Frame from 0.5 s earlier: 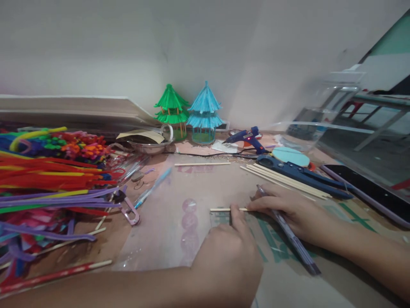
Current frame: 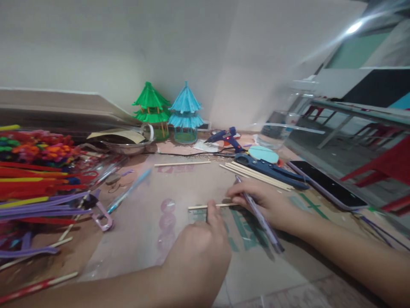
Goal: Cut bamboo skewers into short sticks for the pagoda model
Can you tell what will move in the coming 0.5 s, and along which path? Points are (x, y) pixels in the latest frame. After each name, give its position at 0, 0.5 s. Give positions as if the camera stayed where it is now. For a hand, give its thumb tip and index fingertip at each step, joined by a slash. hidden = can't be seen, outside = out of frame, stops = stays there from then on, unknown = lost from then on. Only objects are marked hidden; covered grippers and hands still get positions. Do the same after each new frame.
purple-grey pen: (259, 215) (289, 192)
right hand: (231, 198)/(228, 201) (235, 184)/(233, 191)

